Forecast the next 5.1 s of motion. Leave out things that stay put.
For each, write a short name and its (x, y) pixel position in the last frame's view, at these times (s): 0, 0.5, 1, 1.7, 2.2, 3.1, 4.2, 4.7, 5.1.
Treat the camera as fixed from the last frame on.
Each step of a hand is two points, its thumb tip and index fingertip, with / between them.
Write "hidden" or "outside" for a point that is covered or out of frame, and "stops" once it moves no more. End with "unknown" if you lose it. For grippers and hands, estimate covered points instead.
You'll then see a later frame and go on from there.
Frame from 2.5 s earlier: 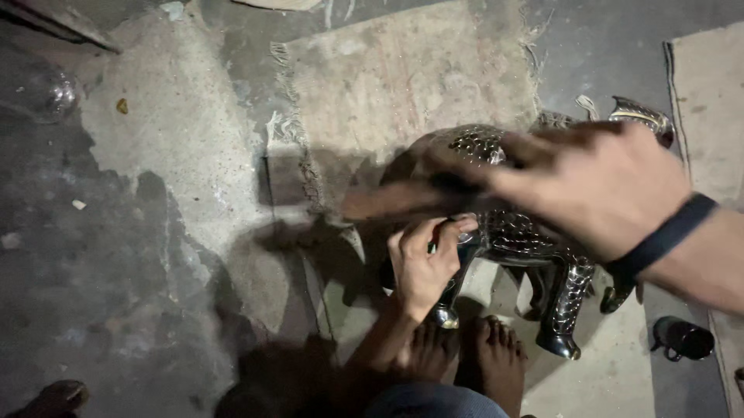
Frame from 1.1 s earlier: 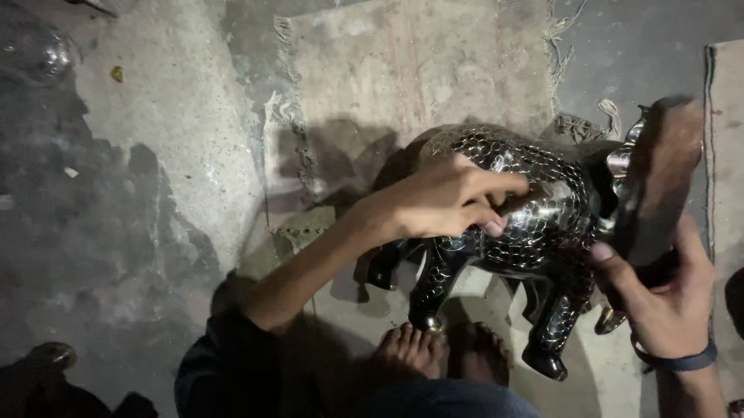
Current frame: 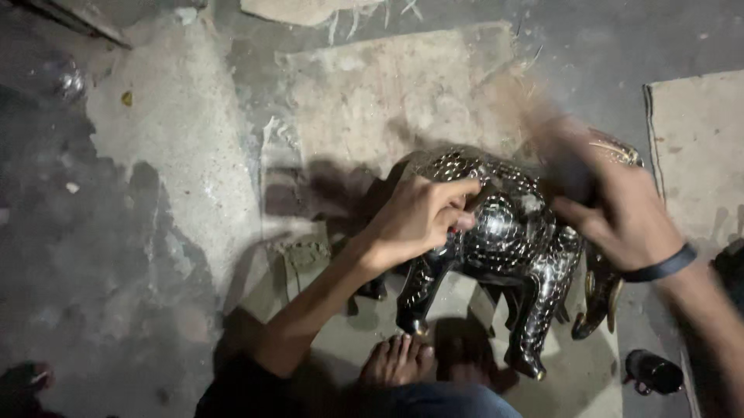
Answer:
flat wooden mallet stick: (556, 149) (511, 136) (472, 193) (477, 152) (409, 203) (481, 189) (629, 237) (603, 251) (618, 168)
small metal chisel: (479, 197) (455, 202) (432, 216) (427, 223) (427, 225) (448, 213) (521, 246) (517, 235) (499, 203)
left hand: (457, 212)/(475, 190) (454, 210)/(452, 198) (448, 222)/(436, 219) (441, 227)/(441, 226) (440, 231)/(439, 230) (447, 215)/(449, 210) (484, 242)/(531, 234) (488, 224)/(533, 219) (466, 206)/(495, 190)
right hand: (557, 197)/(552, 127) (521, 170)/(505, 96) (524, 191)/(477, 152) (521, 166)/(496, 113) (511, 173)/(412, 171) (539, 187)/(493, 147) (601, 277)/(630, 248) (592, 263)/(633, 227) (570, 219)/(591, 138)

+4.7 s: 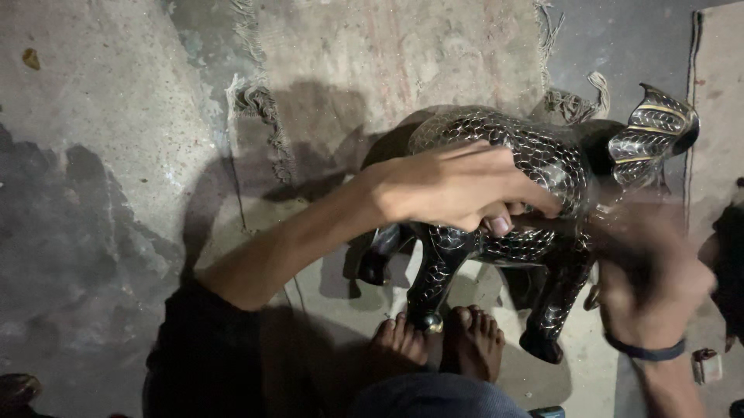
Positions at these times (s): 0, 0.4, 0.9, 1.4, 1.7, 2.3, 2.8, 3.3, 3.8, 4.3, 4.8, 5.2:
flat wooden mallet stick: (634, 238) (686, 160) (625, 82) (520, 120) (482, 138) (475, 196) (742, 179) (683, 170) (608, 177) (701, 181) (635, 179) (697, 102)
small metal chisel: (544, 225) (523, 185) (493, 168) (465, 177) (451, 186) (466, 175) (479, 165) (520, 172) (516, 185) (531, 192) (473, 161) (482, 168)
left hand: (511, 213)/(561, 205) (485, 190)/(518, 169) (473, 185)/(485, 152) (454, 189)/(463, 172) (445, 198)/(457, 193) (446, 209)/(443, 205) (491, 185)/(491, 171) (484, 185)/(521, 157) (478, 192)/(519, 170) (488, 195)/(536, 170) (466, 187)/(469, 172) (459, 180)/(469, 168)
right hand: (619, 249)/(674, 214) (611, 213)/(659, 121) (627, 179)/(584, 97) (552, 135)/(527, 84) (556, 136)/(501, 81) (526, 166)/(435, 127) (685, 184)/(686, 146) (632, 214)/(676, 174) (605, 211)/(639, 153) (614, 223)/(644, 190) (596, 229)/(646, 176) (592, 201)/(660, 79)

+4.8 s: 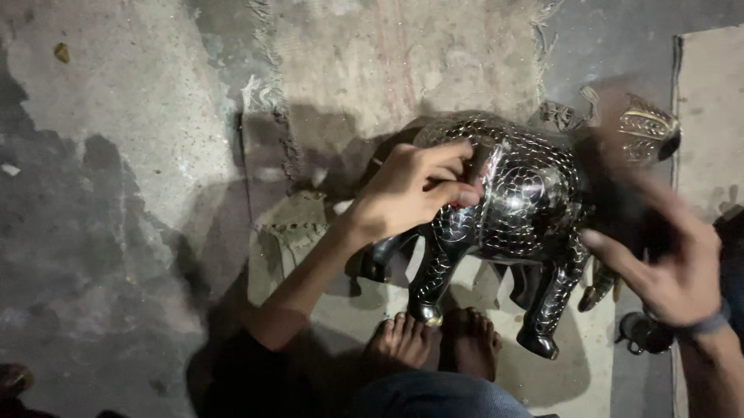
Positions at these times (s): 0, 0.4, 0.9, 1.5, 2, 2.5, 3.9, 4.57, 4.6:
flat wooden mallet stick: (622, 186) (668, 114) (485, 69) (510, 111) (585, 177) (579, 197) (513, 160) (520, 64) (514, 64)
small metal chisel: (477, 166) (484, 173) (449, 180) (457, 183) (486, 186) (499, 192) (470, 186) (398, 172) (398, 172)
left hand: (470, 189)/(473, 176) (464, 183)/(473, 172) (444, 192)/(454, 185) (448, 190)/(463, 180) (471, 192)/(496, 171) (475, 198)/(505, 175) (459, 190)/(466, 180) (420, 188)/(411, 172) (418, 188)/(409, 172)
right hand: (588, 232)/(631, 183) (583, 201)/(636, 94) (534, 147)/(487, 79) (566, 177)/(516, 115) (606, 236)/(639, 142) (587, 252)/(610, 177) (559, 203)/(528, 119) (504, 124)/(537, 55) (493, 124)/(522, 48)

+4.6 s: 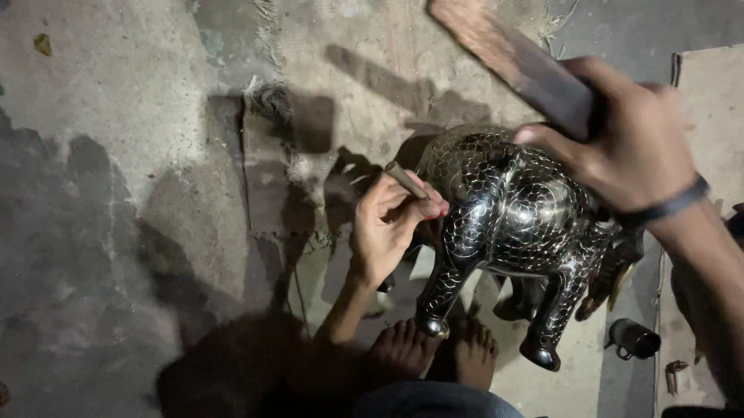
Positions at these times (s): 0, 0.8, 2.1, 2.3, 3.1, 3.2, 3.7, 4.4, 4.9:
flat wooden mallet stick: (541, 81) (362, 120) (687, 193) (575, 206) (667, 268) (575, 248) (628, 228) (525, 183) (531, 122)
small metal chisel: (412, 185) (402, 192) (488, 200) (479, 211) (486, 232) (476, 224) (480, 219) (458, 207) (445, 188)
left hand: (432, 201)/(423, 184) (421, 205)/(414, 195) (465, 204)/(481, 207) (467, 214)/(489, 206) (446, 210)/(484, 219) (449, 210)/(483, 218) (461, 215)/(479, 217) (449, 210)/(467, 203) (438, 199)/(449, 200)
right hand: (515, 141)/(549, 66) (438, 106)/(402, 92) (633, 196)/(641, 171) (594, 245)/(597, 183) (601, 267)/(625, 254) (602, 271)/(605, 250) (594, 244)/(640, 184) (574, 208)/(576, 158) (553, 168)/(513, 113)

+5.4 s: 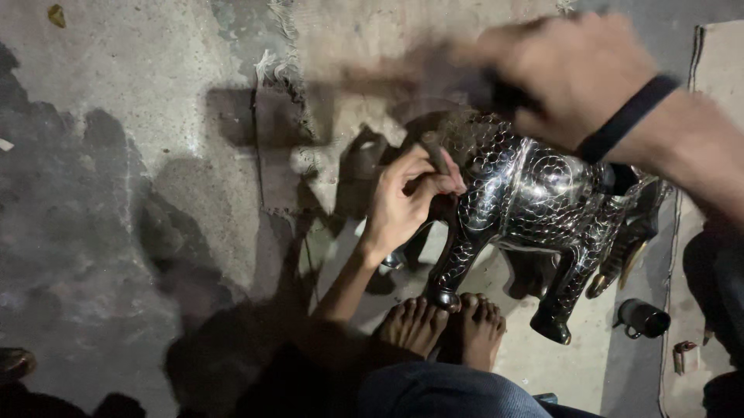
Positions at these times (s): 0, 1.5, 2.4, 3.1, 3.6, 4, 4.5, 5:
flat wooden mallet stick: (453, 84) (354, 125) (588, 116) (702, 90) (716, 172) (589, 151) (541, 152) (500, 115)
small metal chisel: (439, 159) (394, 174) (480, 167) (499, 165) (497, 179) (489, 178) (464, 177) (457, 172)
left hand: (446, 176)/(449, 171) (415, 179)/(404, 168) (471, 185)/(484, 175) (482, 181)/(505, 167) (481, 186)/(510, 177) (471, 185)/(494, 179) (460, 184)/(474, 177) (448, 178)/(457, 181)
right hand: (479, 90)/(446, 25) (390, 121)/(362, 93) (631, 160)/(641, 95) (619, 156)/(650, 81) (658, 184)/(685, 146) (621, 182)/(604, 135) (629, 152)/(618, 107) (539, 113)/(502, 67)

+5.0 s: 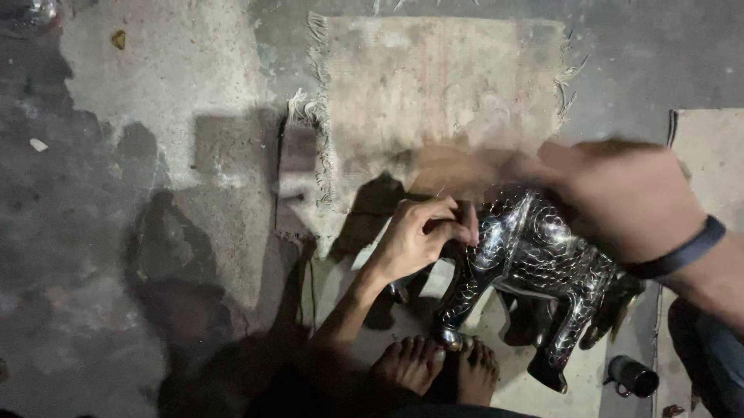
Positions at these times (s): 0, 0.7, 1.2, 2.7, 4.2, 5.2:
flat wooden mallet stick: (511, 172) (467, 168) (426, 142) (612, 168) (582, 233) (608, 204)
small metal chisel: (467, 218) (457, 217) (432, 215) (461, 207) (483, 239) (481, 226)
left hand: (458, 224)/(467, 227) (454, 231)/(460, 232) (440, 231)/(441, 221) (471, 229)/(473, 213) (472, 236)/(488, 235) (471, 237)/(480, 236)
right hand: (545, 173)/(515, 133) (527, 161)/(482, 128) (499, 150)/(463, 132) (604, 221)/(616, 180) (617, 268)/(595, 208) (603, 245)/(637, 177)

